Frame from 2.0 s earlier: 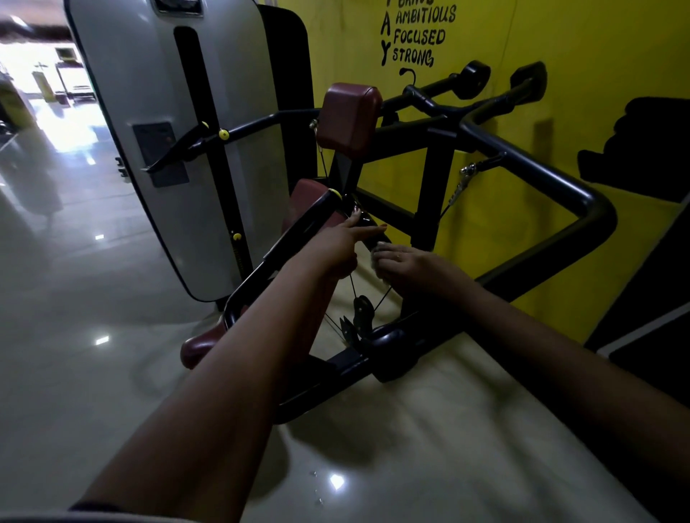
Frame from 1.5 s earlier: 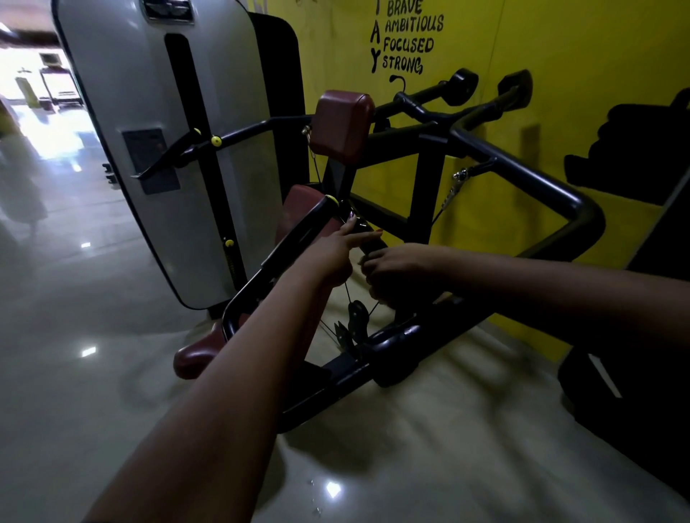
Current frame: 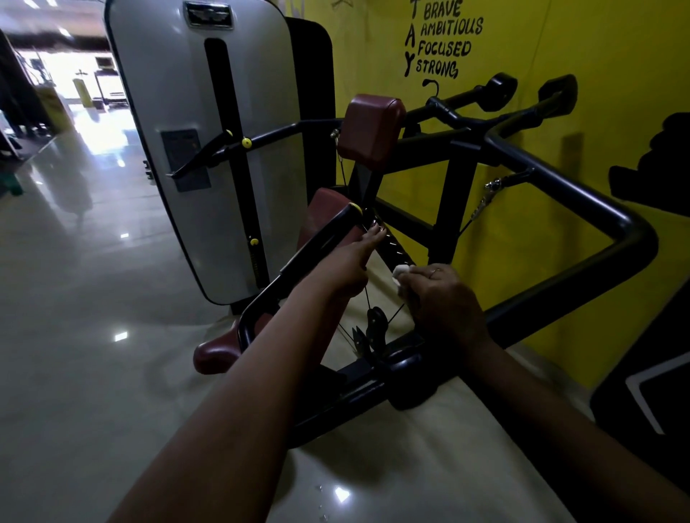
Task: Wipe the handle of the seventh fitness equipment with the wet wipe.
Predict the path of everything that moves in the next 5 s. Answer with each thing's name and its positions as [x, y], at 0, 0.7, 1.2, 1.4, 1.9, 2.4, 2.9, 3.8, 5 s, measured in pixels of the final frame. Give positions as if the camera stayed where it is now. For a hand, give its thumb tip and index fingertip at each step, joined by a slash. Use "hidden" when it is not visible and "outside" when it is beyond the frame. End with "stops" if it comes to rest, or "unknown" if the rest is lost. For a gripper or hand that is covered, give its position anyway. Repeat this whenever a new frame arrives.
crumpled white wet wipe: [401, 273] [408, 244] [405, 240] [404, 238] [395, 243] [401, 254] [389, 242] [397, 234] [372, 218]
left hand: [351, 274]/[381, 225] [354, 277]/[385, 225] [351, 277]/[385, 225] [354, 275]/[385, 225] [361, 273]/[385, 226] [365, 272]/[383, 224] [358, 266]/[368, 230] [403, 263]/[415, 250] [387, 294]/[399, 300]
right hand: [406, 292]/[408, 286] [410, 244]/[418, 271] [417, 273]/[417, 287] [399, 237]/[399, 251] [402, 248]/[397, 238] [403, 263]/[399, 253] [396, 263]/[390, 245] [398, 233]/[395, 251] [375, 234]/[365, 209]

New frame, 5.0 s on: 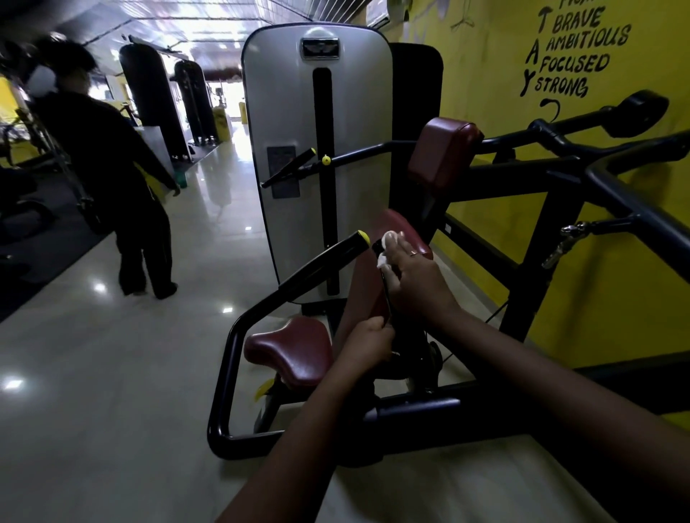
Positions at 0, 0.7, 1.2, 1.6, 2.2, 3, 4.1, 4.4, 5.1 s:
crumpled white wet wipe: [386, 248] [380, 253] [376, 257] [381, 248] [388, 235] [393, 244] [398, 311] [427, 342] hidden
left hand: [385, 332]/[391, 342] [388, 348]/[398, 335] [391, 335]/[387, 295] [393, 336]/[391, 304] [390, 337]/[388, 291] [384, 342]/[390, 289] [393, 317]/[408, 308] [434, 338]/[451, 317] unknown
right hand: [384, 266]/[381, 237] [378, 297]/[379, 298] [381, 258]/[375, 239] [377, 249]/[368, 249] [390, 237]/[387, 237] [396, 244]/[391, 247] [403, 338]/[395, 300] [448, 352]/[443, 329] unknown

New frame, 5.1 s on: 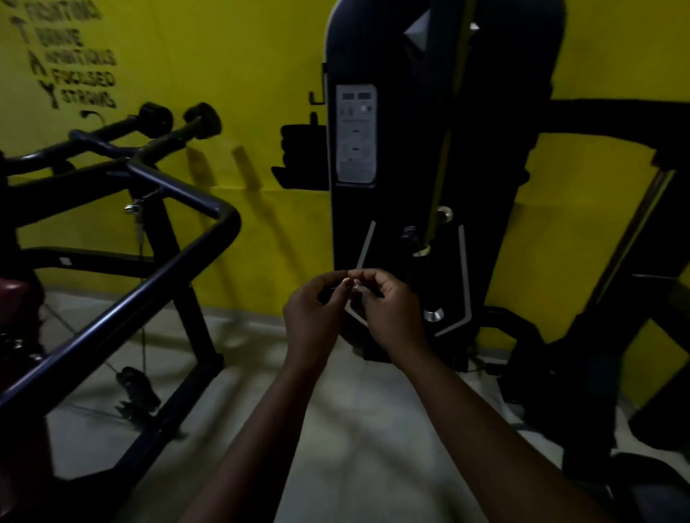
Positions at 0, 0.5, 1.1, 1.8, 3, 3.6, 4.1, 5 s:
crumpled white wet wipe: [355, 286] [432, 267] [430, 255] [426, 249] [422, 258] [428, 280] [431, 263] [431, 258]
left hand: [354, 281]/[353, 273] [421, 257]/[421, 252] [438, 241]/[407, 218] [439, 249]/[407, 230] [434, 240]/[403, 224] [436, 238]/[406, 224] [434, 250]/[401, 225] [434, 249]/[398, 221]
right hand: [365, 286]/[355, 278] [440, 268]/[435, 259] [435, 257]/[433, 254] [423, 256]/[412, 251] [424, 268]/[422, 258] [427, 281]/[426, 280] [424, 268]/[420, 260] [437, 266]/[432, 257]

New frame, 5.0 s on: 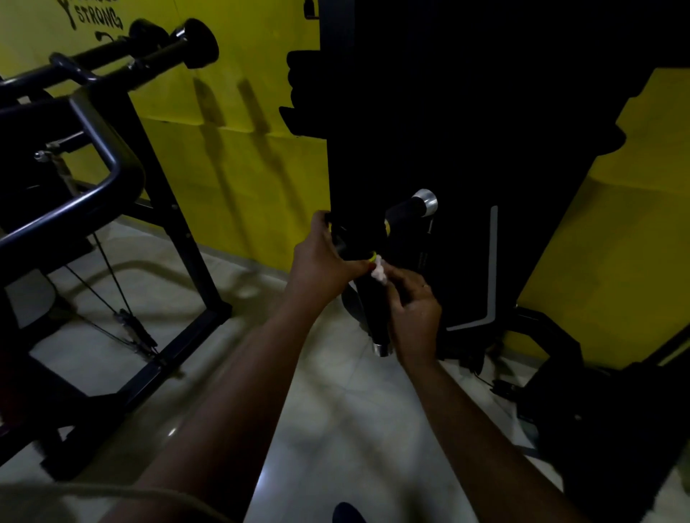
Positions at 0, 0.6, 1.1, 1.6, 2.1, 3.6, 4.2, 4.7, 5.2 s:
crumpled white wet wipe: [379, 271] [376, 335] [368, 316] [373, 321] [382, 293] [366, 289] [367, 307] [367, 323] [386, 335]
left hand: [376, 262]/[332, 211] [381, 272]/[359, 259] [384, 273]/[362, 260] [376, 276]/[357, 258] [374, 277]/[357, 262] [377, 275]/[362, 262] [379, 272]/[363, 263] [385, 283]/[367, 269] [389, 309]/[370, 300]
right hand: [385, 284]/[382, 269] [377, 340]/[374, 328] [367, 326]/[366, 314] [380, 317]/[381, 315] [388, 295]/[384, 289] [359, 306]/[358, 294] [352, 344]/[359, 342] [377, 330]/[370, 327] [390, 344]/[385, 338]

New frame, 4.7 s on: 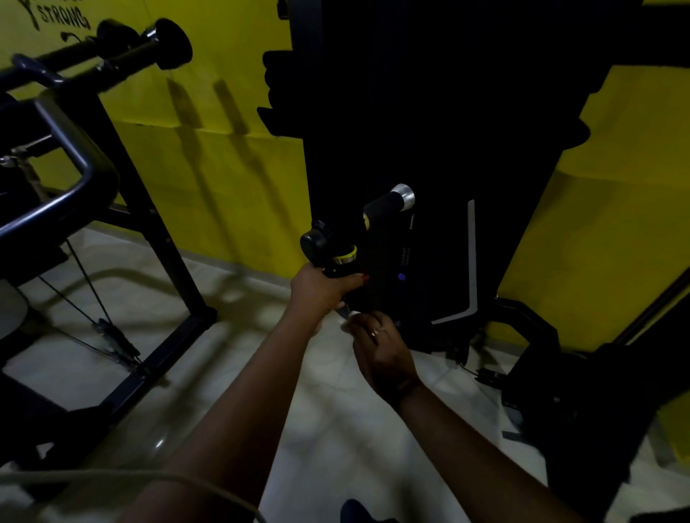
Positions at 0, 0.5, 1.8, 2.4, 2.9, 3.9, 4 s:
crumpled white wet wipe: [350, 317] [369, 328] [353, 342] [378, 325] [375, 324] hidden hidden
left hand: [366, 277]/[348, 264] [371, 302]/[353, 295] [380, 310]/[361, 302] stops
right hand: [359, 323]/[353, 320] [373, 336]/[369, 331] [370, 329]/[358, 324] [382, 333]/[377, 315] [377, 330]/[378, 321] [367, 318]/[352, 323] [375, 318]/[361, 322]

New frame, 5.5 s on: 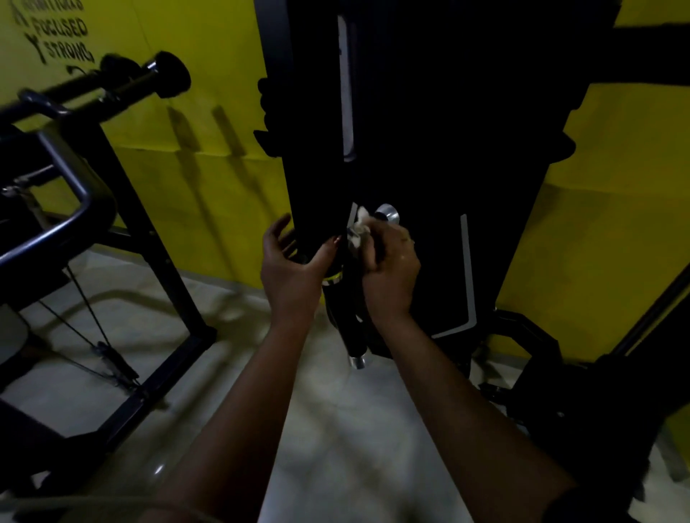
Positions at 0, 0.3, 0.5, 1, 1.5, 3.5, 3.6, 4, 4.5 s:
crumpled white wet wipe: [358, 225] [350, 229] [354, 232] [362, 239] [347, 222] hidden hidden [370, 232] [346, 233]
left hand: [341, 241]/[296, 217] [353, 240]/[319, 229] [352, 240]/[326, 229] [351, 243]/[323, 229] [350, 244]/[320, 229] unknown
right hand: [368, 235]/[358, 225] [361, 257]/[352, 231] [350, 222]/[351, 208] [361, 249]/[361, 241] [330, 222]/[321, 229] unknown

